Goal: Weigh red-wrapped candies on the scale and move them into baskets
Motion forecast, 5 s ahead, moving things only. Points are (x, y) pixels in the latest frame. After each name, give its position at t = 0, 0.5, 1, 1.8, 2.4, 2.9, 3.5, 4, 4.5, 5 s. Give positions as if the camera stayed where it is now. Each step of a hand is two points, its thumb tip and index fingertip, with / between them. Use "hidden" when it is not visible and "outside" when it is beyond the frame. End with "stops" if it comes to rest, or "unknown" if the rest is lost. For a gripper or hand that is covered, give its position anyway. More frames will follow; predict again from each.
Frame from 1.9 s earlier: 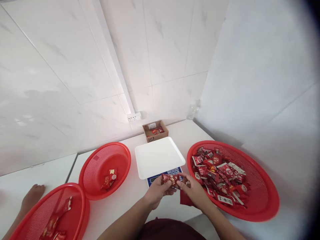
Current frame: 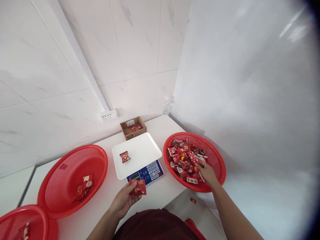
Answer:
large plain red candy packet: (139, 187) (139, 190) (138, 192) (139, 194) (129, 194) (131, 196) (136, 201) (132, 208) (135, 213) (130, 207)
small dark red candy: hidden hidden hidden (136, 194) (126, 194) (128, 195) (133, 199) (131, 204) (139, 204) (143, 166)
red candy with white dots: (194, 157) (185, 156) (183, 158) (131, 181) (121, 184) (125, 183) (144, 172) (132, 160) stops
small orange-red candy: hidden hidden (187, 171) (139, 181) (132, 157) stops
left hand: (138, 182)/(138, 182) (138, 183)/(138, 184) (137, 185)/(137, 185) (137, 178)/(141, 184) (126, 179)/(130, 185) (130, 180)/(134, 186) (135, 183)/(136, 191) (133, 188)/(133, 195) (140, 195)/(137, 199) (132, 190)/(132, 195)
right hand: (195, 163)/(195, 165) (188, 163)/(189, 165) (186, 164)/(187, 167) (146, 173)/(147, 175) (127, 169)/(122, 162) (132, 165)/(130, 161) (145, 175)/(145, 177) (136, 191)/(136, 191) (139, 197)/(142, 201) (147, 165)/(148, 170)

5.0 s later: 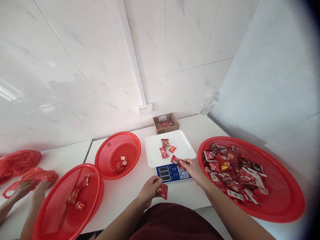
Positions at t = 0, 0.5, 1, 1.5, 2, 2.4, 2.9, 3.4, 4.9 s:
large plain red candy packet: (162, 191) (162, 190) (165, 184) (176, 157) (173, 147) stops
small dark red candy: (175, 160) (172, 151) (175, 153) stops
left hand: (164, 178)/(162, 182) (164, 178)/(161, 181) (165, 182)/(161, 171) (163, 177)/(160, 173) (162, 178)/(160, 175) (163, 179)/(162, 178) (164, 181)/(162, 181) (166, 181)/(165, 182) (166, 143)/(166, 143)
right hand: (179, 160)/(179, 165) (178, 152)/(172, 147) (171, 170)/(169, 171) (179, 157)/(180, 158) (173, 157)/(169, 151) (180, 160)/(177, 154) (207, 179)/(206, 171) stops

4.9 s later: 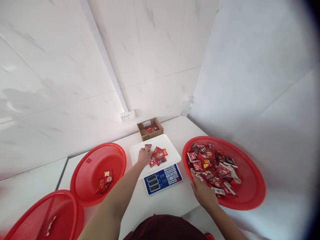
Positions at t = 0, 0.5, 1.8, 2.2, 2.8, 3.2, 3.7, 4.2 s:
dark red candy with gold print: (147, 147) (158, 176) (172, 193) (175, 199) (175, 201) (171, 199) (146, 197) (128, 194)
red candy bar with white lettering: hidden hidden hidden hidden hidden (210, 164) (175, 156) (152, 152)
left hand: (151, 150)/(151, 150) (147, 172)/(147, 170) (156, 190)/(159, 182) (157, 190)/(160, 184) (158, 190)/(160, 186) (158, 186)/(158, 187) (153, 186)/(153, 188) (146, 187)/(146, 189)
right hand: (193, 181)/(191, 172) (208, 174)/(207, 168) (213, 174)/(214, 172) (212, 174)/(211, 176) (208, 175)/(205, 168) (214, 169)/(212, 163) (179, 159)/(175, 157) (159, 154)/(155, 152)

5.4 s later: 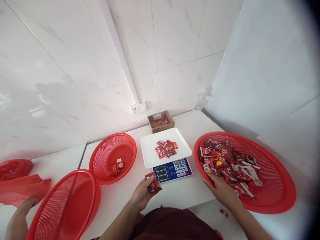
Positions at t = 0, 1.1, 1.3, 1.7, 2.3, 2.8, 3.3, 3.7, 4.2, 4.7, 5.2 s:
dark red candy with gold print: (153, 183) (176, 189) (177, 187) hidden hidden hidden hidden hidden hidden hidden hidden
red plastic basket: (113, 159) (113, 159) (113, 159) (111, 160) (61, 192) stops
red plastic basket: (65, 206) (65, 206) (65, 206) (65, 206) (59, 194) (104, 151) (109, 153) (113, 155) (119, 161) stops
left hand: (153, 176)/(155, 178) (184, 197)/(179, 175) (182, 194)/(179, 179) (117, 164)/(109, 158) (96, 178)/(95, 175) (91, 175)/(100, 169) unknown
right hand: (205, 179)/(205, 174) (175, 182)/(179, 190) (180, 180)/(183, 187) (226, 170)/(230, 166) (219, 173)/(221, 167) stops

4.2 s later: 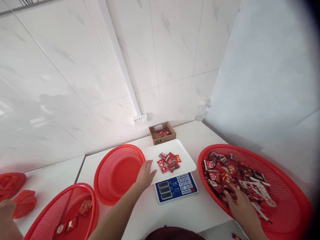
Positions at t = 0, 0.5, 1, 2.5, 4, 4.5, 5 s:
red candy with white dots: (162, 166) (158, 166) hidden (131, 178) stops
small orange-red candy: (178, 159) (178, 159) (178, 159) (178, 159) (178, 159) (167, 163) hidden
left hand: (155, 170)/(152, 161) (157, 168)/(158, 163) (145, 167)/(147, 161) (172, 165)/(172, 161) (178, 168)/(179, 158) (163, 167)/(168, 167) (136, 189)/(137, 179)

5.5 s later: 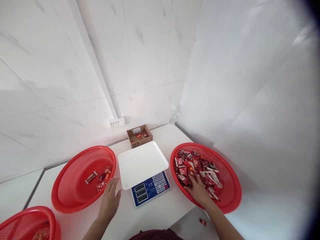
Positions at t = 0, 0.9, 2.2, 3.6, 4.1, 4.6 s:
red candy with white picture: hidden hidden (171, 167) (138, 166) stops
red candy with white picture: hidden hidden (173, 171) (159, 180) (150, 163) (150, 163)
dark red candy with white figure: hidden hidden (176, 172) (141, 194) (137, 198) (140, 200)
left hand: (118, 189)/(119, 179) (140, 199)/(144, 192) (153, 189)/(153, 182) (138, 188)/(138, 190) (136, 193)/(135, 194) (139, 194)/(138, 195)
right hand: (186, 185)/(189, 175) (189, 182)/(184, 171) (175, 168)/(172, 168) (158, 178)/(158, 176) (185, 169)/(187, 162) (208, 180)/(207, 181)

